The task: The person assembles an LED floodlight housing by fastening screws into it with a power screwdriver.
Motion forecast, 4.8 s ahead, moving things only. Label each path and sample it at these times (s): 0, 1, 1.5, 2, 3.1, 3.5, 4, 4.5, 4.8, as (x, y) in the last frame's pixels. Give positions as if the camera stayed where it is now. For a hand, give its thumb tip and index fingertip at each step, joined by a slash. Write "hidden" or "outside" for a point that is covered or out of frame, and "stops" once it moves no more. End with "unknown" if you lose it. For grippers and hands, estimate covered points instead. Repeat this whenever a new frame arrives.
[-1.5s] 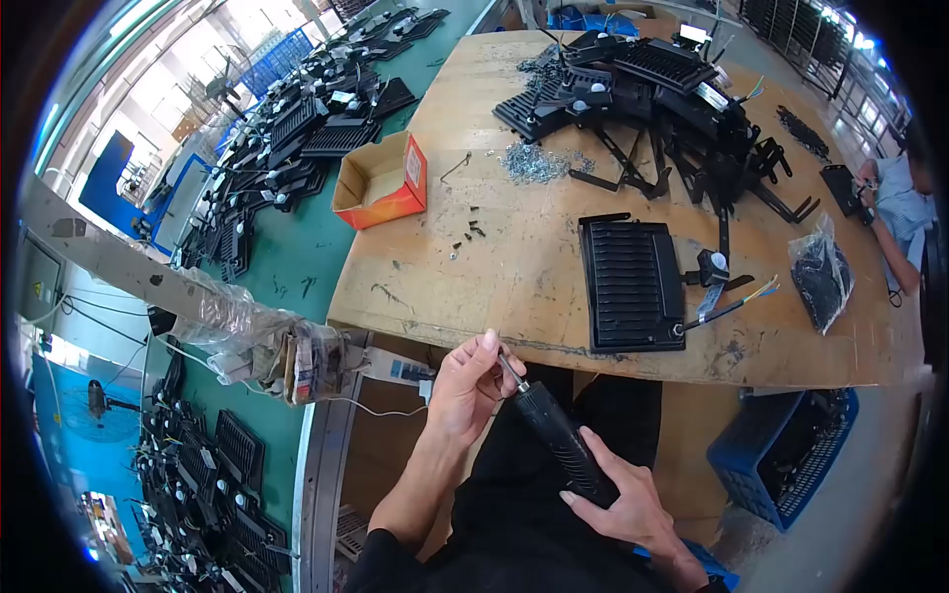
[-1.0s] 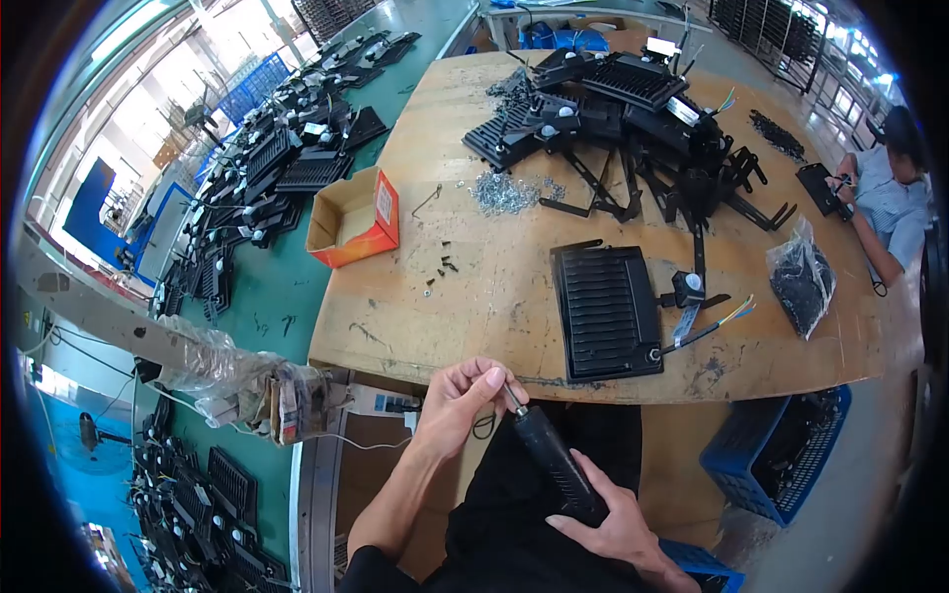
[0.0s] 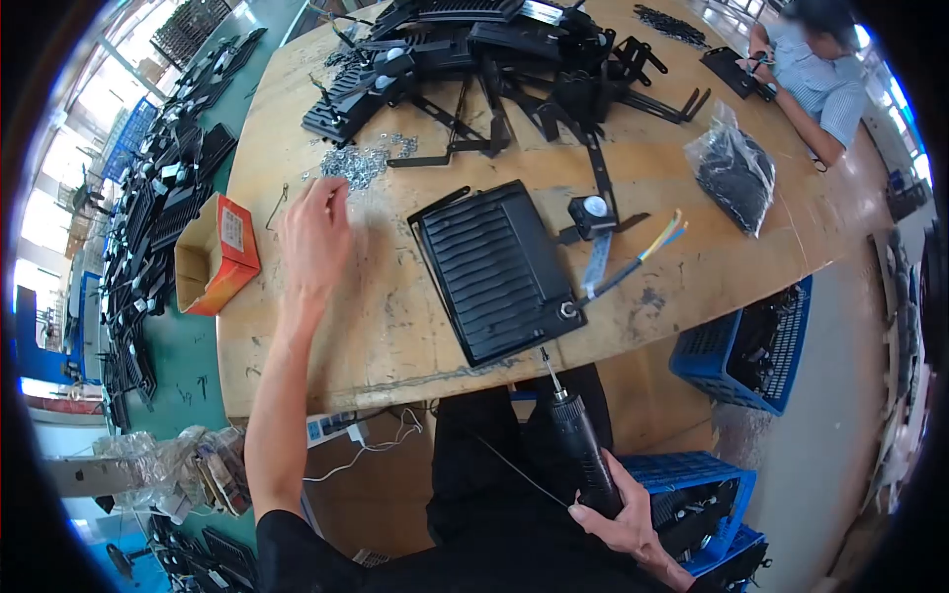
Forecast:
black power screwdriver: (583, 452) (576, 441) (575, 444) (573, 436) (580, 443) (579, 443) (595, 444) (650, 428) (615, 401)
black LED floodlight housing: (497, 273) (497, 273) (497, 273) (497, 273) (507, 274) (506, 275) (504, 284) (474, 325) (478, 264)
black U-shaped mounting bracket: (436, 289) (411, 250) (419, 268) (436, 307) (426, 274) (431, 281) (470, 269) (515, 258) (543, 250)
left hand: (341, 192)/(342, 185) (488, 307)/(494, 298) (494, 329)/(499, 316) (422, 248)/(425, 223) (532, 235)/(537, 199) (531, 237)/(533, 208) (527, 256)/(530, 210) (465, 301)/(420, 288) (432, 279)/(403, 277)
right hand: (570, 513)/(596, 446) (569, 510)/(578, 442) (568, 511)/(580, 441) (567, 499)/(581, 433) (583, 501)/(576, 451) (594, 494)/(564, 461) (596, 508)/(596, 447) (641, 494)/(636, 447) (607, 464)/(606, 416)

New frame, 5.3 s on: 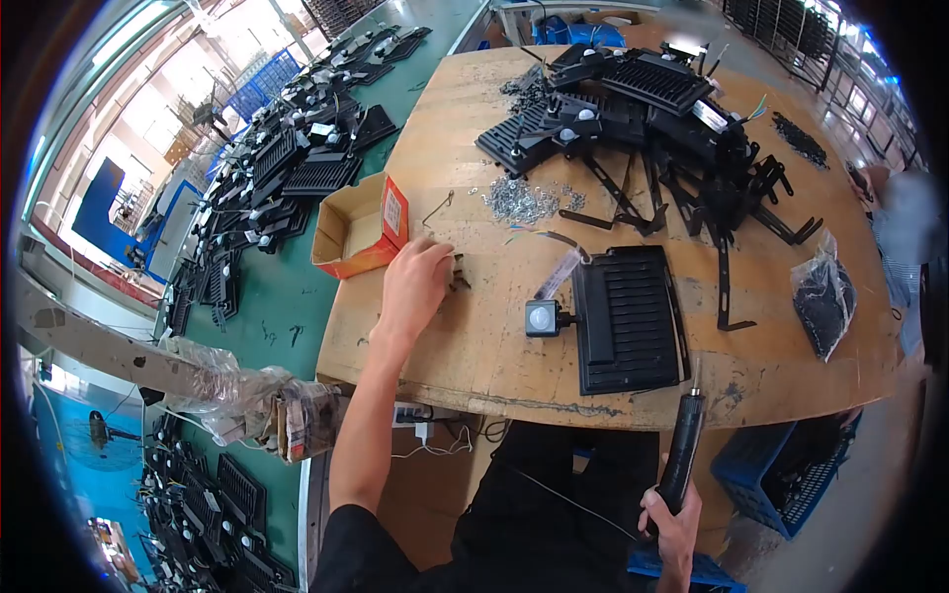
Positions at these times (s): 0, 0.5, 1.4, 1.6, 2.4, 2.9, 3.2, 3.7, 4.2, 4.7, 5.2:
black power screwdriver: (681, 452) (663, 482) (586, 529) (585, 525) (579, 529) (632, 477) (637, 474) (630, 482) (646, 497) (640, 484) (639, 487)
left hand: (443, 257)/(444, 250) (447, 282)/(447, 269) (544, 436)/(544, 448) (532, 434)/(540, 444) (525, 443)/(536, 448) (458, 206)/(462, 196) (470, 199)/(469, 197) (460, 200)/(466, 198) (460, 191)/(460, 189) (627, 383)/(634, 380) (625, 381)/(634, 372)
right hand: (648, 492)/(662, 467) (636, 528)/(661, 484) (576, 582)/(605, 516) (573, 579)/(597, 516) (577, 589)/(578, 532) (612, 530)/(636, 477) (616, 525)/(638, 476) (612, 533)/(633, 483) (625, 545)/(644, 502) (622, 535)/(636, 489) (620, 533)/(638, 489)

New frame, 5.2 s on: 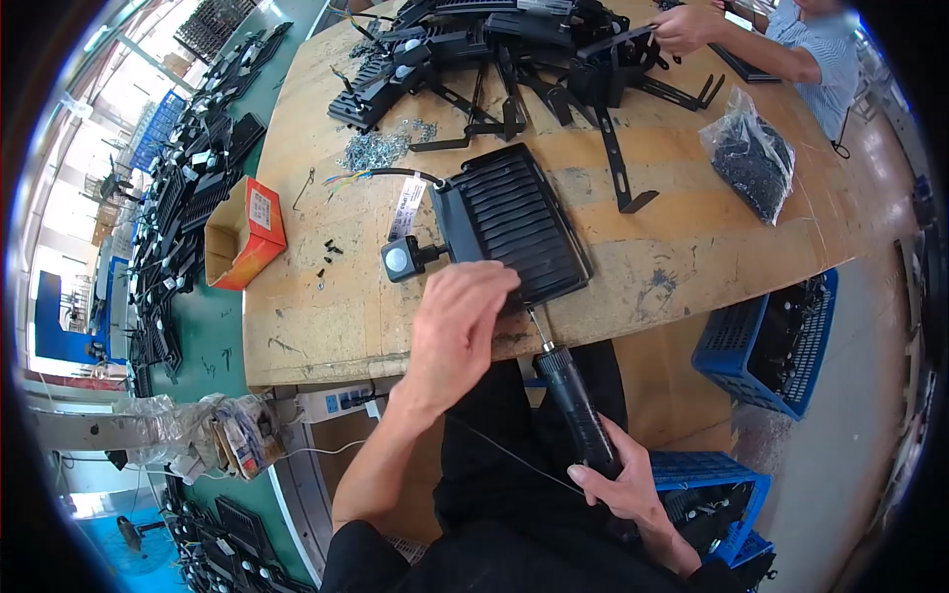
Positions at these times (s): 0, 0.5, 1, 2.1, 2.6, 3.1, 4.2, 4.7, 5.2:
black power screwdriver: (578, 414) (574, 409) (567, 412) (648, 424) (680, 364) (542, 221) (486, 271) (525, 304) (517, 304)
black LED floodlight housing: (510, 230) (517, 236) (522, 238) (502, 223) (508, 265) (229, 572) (244, 526) stops
left hand: (503, 300)/(510, 287) (536, 200)/(523, 168) (532, 194)/(517, 159) (592, 315)/(569, 241) (544, 433)/(533, 380) outside (197, 582)/(189, 570) (463, 404)/(457, 389) (383, 466)/(382, 459)
right hand: (569, 472)/(581, 415) (562, 466)/(587, 403) (553, 469)/(564, 426) (632, 488)/(622, 437) (654, 425)/(657, 415) (563, 252)/(535, 247) (489, 316)/(501, 252) (549, 342)/(526, 303) (497, 341)/(501, 278)

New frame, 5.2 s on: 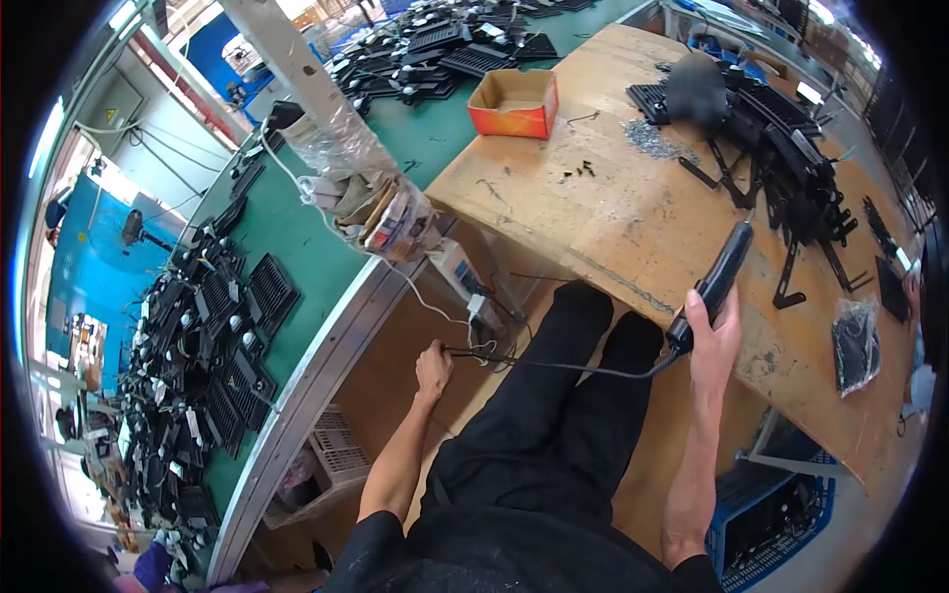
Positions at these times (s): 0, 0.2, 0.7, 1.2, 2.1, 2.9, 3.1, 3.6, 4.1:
black power screwdriver: (715, 285) (718, 274) (696, 273) (685, 282) hidden hidden hidden hidden (692, 241)
black LED floodlight housing: (239, 180) (239, 180) (239, 180) (239, 180) (239, 180) (248, 184) (266, 178) (272, 195) (183, 272)
left hand: (442, 351)/(444, 346) (394, 338)/(397, 332) (380, 338)/(381, 332) (369, 333)/(369, 326) (271, 168)/(256, 170) (264, 157)/(248, 157) (283, 148)/(278, 150) (281, 158)/(283, 161) (161, 263)/(153, 243)
right hand: (693, 294)/(711, 267) (699, 272)/(723, 251) (687, 260)/(701, 243) (683, 282)/(690, 260) unknown

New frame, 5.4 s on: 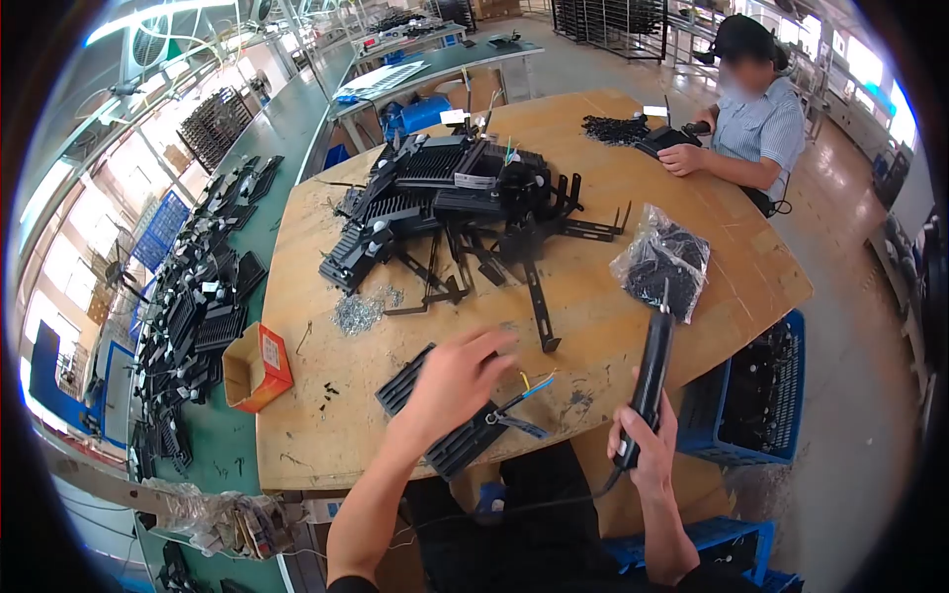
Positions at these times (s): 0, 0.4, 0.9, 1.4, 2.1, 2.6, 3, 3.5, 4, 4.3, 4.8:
black power screwdriver: (648, 382) (619, 356) (600, 360) (603, 362) (578, 460) (583, 490) (478, 520) (468, 539) (472, 548) (473, 525) (500, 494)
black LED floodlight housing: (442, 411) (442, 411) (442, 411) (435, 408) (450, 393) stops
black U-shaped mounting bracket: (538, 304) (525, 259) (403, 435) (393, 430) (411, 413) stops
left hand: (508, 366)/(511, 348) (534, 275)/(549, 279) (431, 488)/(436, 472) (464, 478)/(458, 453) (318, 368)/(317, 359) (330, 400)/(332, 391) (351, 444)/(354, 432) (386, 482)/(398, 487) (390, 490)/(397, 492) (401, 469)/(417, 467) (347, 346)/(350, 334)
right hand: (625, 412)/(634, 375) (598, 377)/(612, 350) (580, 379)/(595, 355) (586, 380)/(599, 359) (570, 490)/(582, 459) (550, 545)/(573, 493) (487, 570)/(490, 508) (489, 586)/(482, 524) (492, 592)/(482, 532) (487, 572)/(486, 515) (502, 545)/(510, 485)

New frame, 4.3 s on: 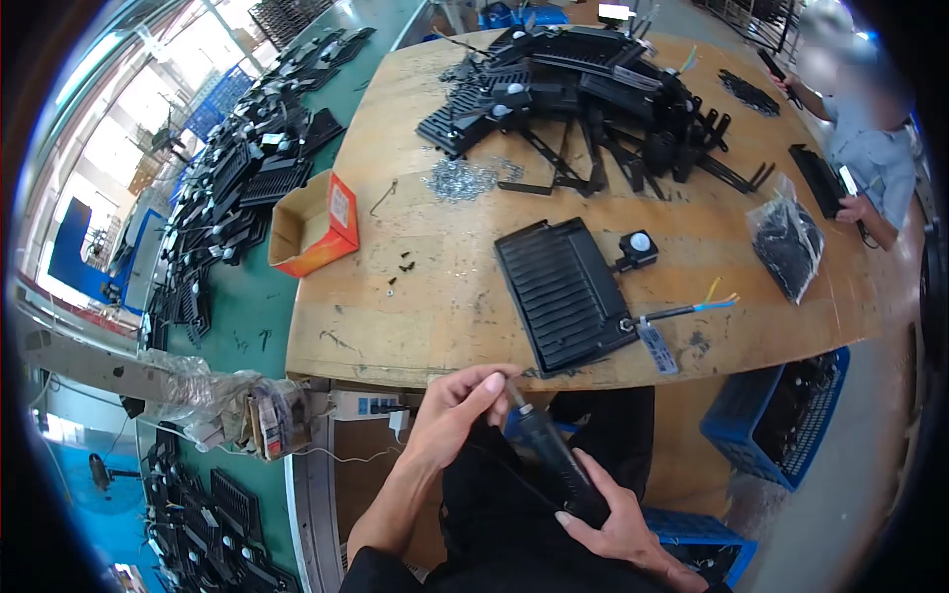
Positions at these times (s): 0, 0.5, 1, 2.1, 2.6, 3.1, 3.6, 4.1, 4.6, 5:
black power screwdriver: (558, 463) (600, 431) (624, 464) hidden (618, 450) (623, 450) (620, 446) (620, 449) (626, 446) (627, 445)
black U-shaped mounting bracket: (515, 307) (515, 307) (515, 307) (489, 285) (503, 315) (506, 310) (511, 320) (504, 299) stops
left hand: (498, 378)/(515, 377) (445, 211)/(452, 198) (464, 199)/(464, 197) (581, 344)/(585, 337) (500, 247)/(497, 230) (528, 213)/(530, 208) (579, 244)/(572, 212) (593, 274)/(597, 226) (595, 275)/(602, 240) (594, 273)/(602, 240)
right hand: (559, 524)/(575, 453) (588, 494)/(612, 423) (606, 517)/(636, 454) unknown

